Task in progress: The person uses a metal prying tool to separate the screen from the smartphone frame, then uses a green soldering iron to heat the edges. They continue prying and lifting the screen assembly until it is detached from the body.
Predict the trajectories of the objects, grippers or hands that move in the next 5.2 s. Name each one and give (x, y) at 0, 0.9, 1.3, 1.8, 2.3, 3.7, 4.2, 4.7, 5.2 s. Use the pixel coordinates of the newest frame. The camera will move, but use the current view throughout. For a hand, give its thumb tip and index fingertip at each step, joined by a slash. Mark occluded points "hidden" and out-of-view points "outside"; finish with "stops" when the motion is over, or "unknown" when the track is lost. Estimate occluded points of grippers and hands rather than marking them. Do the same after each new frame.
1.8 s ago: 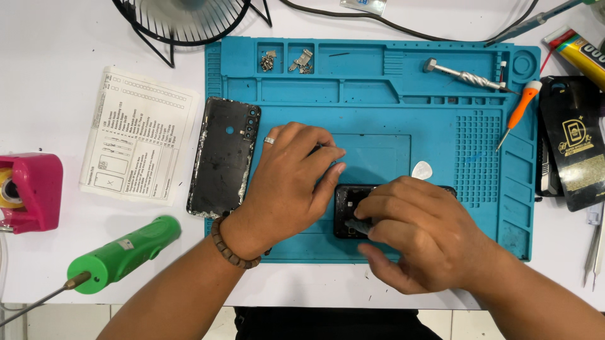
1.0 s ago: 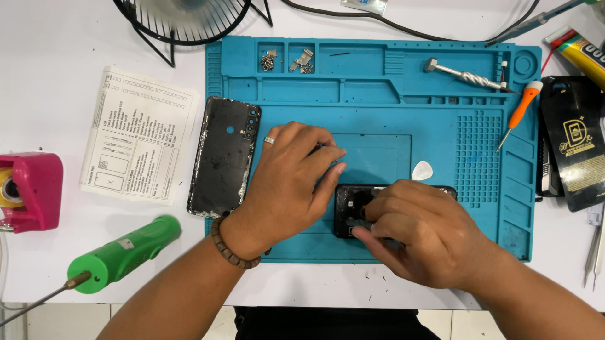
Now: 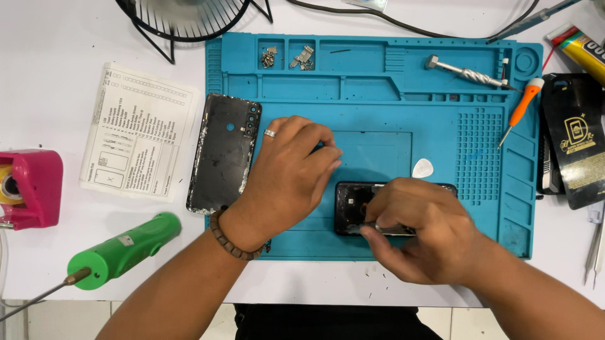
silver precision screwdriver with black cap: (371, 226) (347, 240) (358, 235) (350, 237) (353, 242) (357, 239) (358, 239) (406, 201) (440, 160)
left hand: (335, 156)/(334, 160) (340, 162)/(336, 160) (341, 164)/(338, 158) (342, 163)/(336, 159) (343, 165)/(336, 159) (344, 166)/(336, 160) (343, 166)/(336, 160) (344, 170)/(350, 165) (356, 180)/(349, 186)
right hand: (364, 229)/(387, 222) (349, 254)/(358, 250) (343, 251)/(378, 239) (347, 264)/(363, 246) (369, 253)/(369, 257) (351, 249)/(372, 246) (351, 249)/(371, 245) (396, 214)/(427, 193) (432, 167)/(483, 144)

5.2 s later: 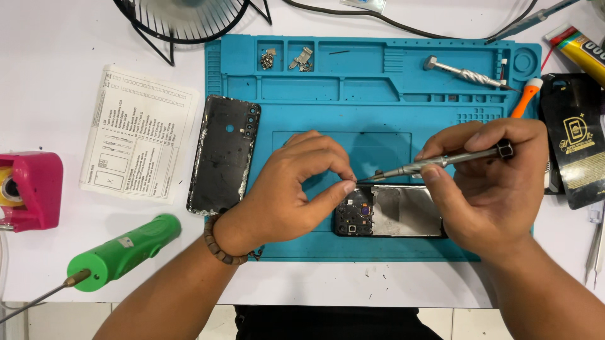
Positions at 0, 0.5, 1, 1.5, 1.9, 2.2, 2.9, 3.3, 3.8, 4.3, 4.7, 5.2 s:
silver precision screwdriver with black cap: (437, 161) (447, 158) (447, 152) (438, 157) (454, 177) (542, 176) (383, 234) (374, 247) (383, 256) stops
left hand: (353, 181)/(347, 188) (349, 176)/(348, 181) (329, 156)/(329, 158) (355, 175)/(354, 179) (359, 185)/(354, 195) (315, 163)/(308, 171) (311, 136)/(308, 125) (313, 139)/(312, 128) (322, 147)/(321, 135) (327, 150)/(326, 138) stops
right hand: (429, 168)/(479, 145) (442, 158)/(497, 141) (444, 151)/(496, 133) (429, 161)/(480, 142) (467, 172)/(519, 161) (585, 171)/(554, 165) (375, 233)/(393, 232) (375, 261)/(382, 254) (369, 262)/(407, 272) (368, 261)/(410, 269) (371, 285)/(410, 271) (373, 286)/(408, 272)

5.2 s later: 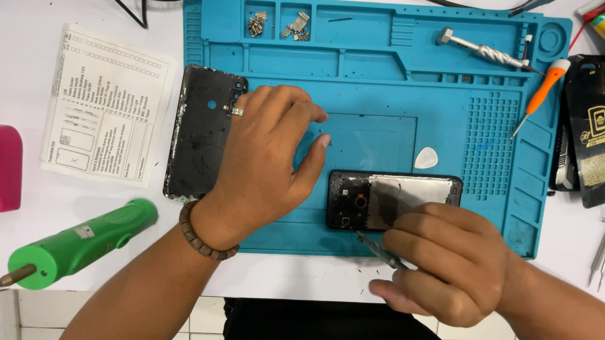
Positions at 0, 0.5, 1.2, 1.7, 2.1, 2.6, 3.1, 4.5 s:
silver precision screwdriver with black cap: (386, 256) (386, 261) (386, 253) (389, 250) (418, 244) (449, 211) (425, 205) (407, 219)
left hand: (324, 136)/(323, 122) (322, 136)/(323, 123) (324, 140)/(325, 126) (331, 148)/(330, 131) (349, 196)/(357, 190) (342, 146)/(335, 156) (334, 141)/(331, 141) (337, 128)/(325, 87)
right hand: (370, 288)/(410, 275) (383, 276)/(406, 277) (362, 261)/(416, 270) (366, 259)/(417, 267) (407, 255)/(448, 261) (442, 213)/(487, 205) (416, 205)/(449, 200) (400, 224)/(428, 228)

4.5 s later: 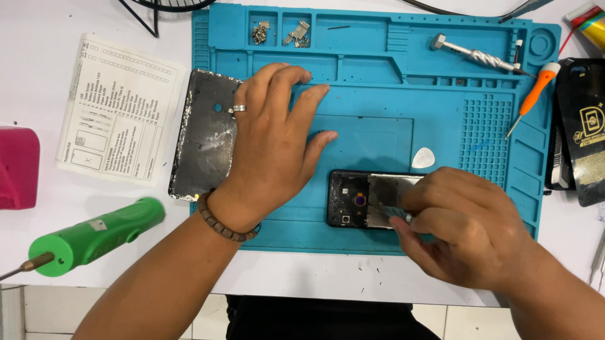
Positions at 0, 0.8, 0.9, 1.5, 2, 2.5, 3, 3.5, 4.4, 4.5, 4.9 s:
silver precision screwdriver with black cap: (401, 214) (401, 214) (402, 213) (404, 213) (406, 212) (407, 210) (441, 203) (414, 220) (395, 239) stops
left hand: (335, 131)/(322, 91) (310, 124)/(314, 81) (313, 119)/(312, 80) (321, 121)/(315, 90) (331, 130)/(329, 106) (345, 149)/(343, 126) (375, 207)/(378, 194) (323, 114)/(321, 116) (343, 139)/(341, 129) (343, 139)/(341, 129) (346, 155)/(346, 142)
right hand: (394, 220)/(420, 222) (400, 227)/(419, 220) (389, 245)/(426, 217) (386, 223)/(431, 220) (385, 224)/(433, 219) (391, 215)/(429, 215) (428, 209)/(473, 203) (405, 224)/(430, 218) (396, 253)/(406, 251) (402, 251)/(410, 249) (384, 249)/(413, 254)

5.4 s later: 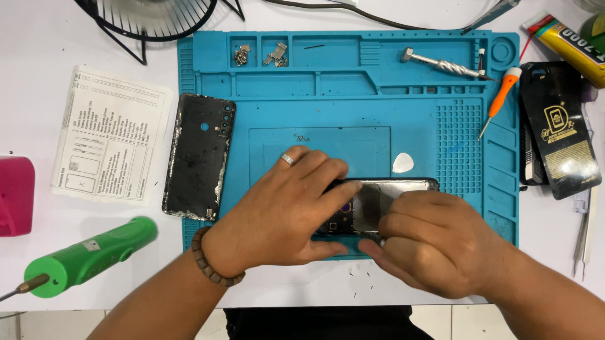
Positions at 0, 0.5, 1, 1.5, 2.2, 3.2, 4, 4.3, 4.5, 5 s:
silver precision screwdriver with black cap: (376, 240) (378, 238) (359, 225) (359, 226) (361, 226) (452, 171) (464, 153) (441, 158) (439, 157) (422, 168)
opened black smartphone body: (376, 206) (373, 207) (354, 192) (353, 193) (353, 192) (356, 191) (352, 191) (341, 193) stops
left hand: (353, 251)/(356, 184) (348, 235)/(354, 182) (326, 221)/(335, 165) (327, 231)/(336, 162) (329, 231)/(340, 178) (303, 129)/(305, 129) (342, 223)/(358, 170) (330, 227)/(335, 179) stops
right hand: (364, 247)/(394, 249) (358, 252)/(397, 247) (346, 256)/(379, 231) (345, 260)/(379, 231) (354, 231)/(377, 235) (442, 175)/(505, 162) (451, 144)/(493, 134) (428, 152)/(465, 145) (425, 150)/(461, 143) (397, 167)/(434, 164)

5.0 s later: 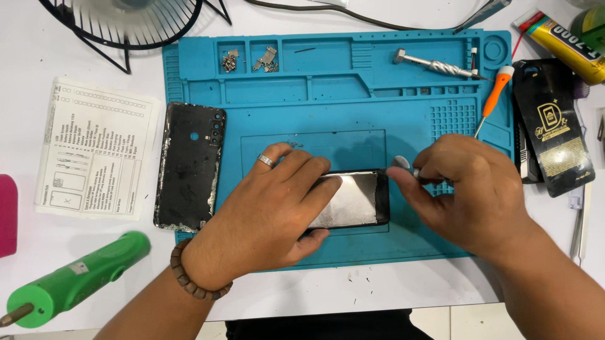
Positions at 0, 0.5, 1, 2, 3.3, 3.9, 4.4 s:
silver precision screwdriver with black cap: (418, 174) (422, 171) (412, 172) (409, 178) (423, 172) (424, 168) (432, 164)
left hand: (326, 233)/(330, 187) (326, 234)/(333, 185) (333, 236)/(335, 184) (331, 234)/(331, 187) (337, 235)/(334, 185) (343, 230)/(338, 181) (352, 205)/(347, 191)
right hand: (392, 173)/(430, 170) (392, 197)/(440, 160) (394, 199)/(433, 168) (407, 184)/(429, 185) (397, 179)/(437, 160) (405, 174)/(437, 171) (427, 170)/(475, 147)

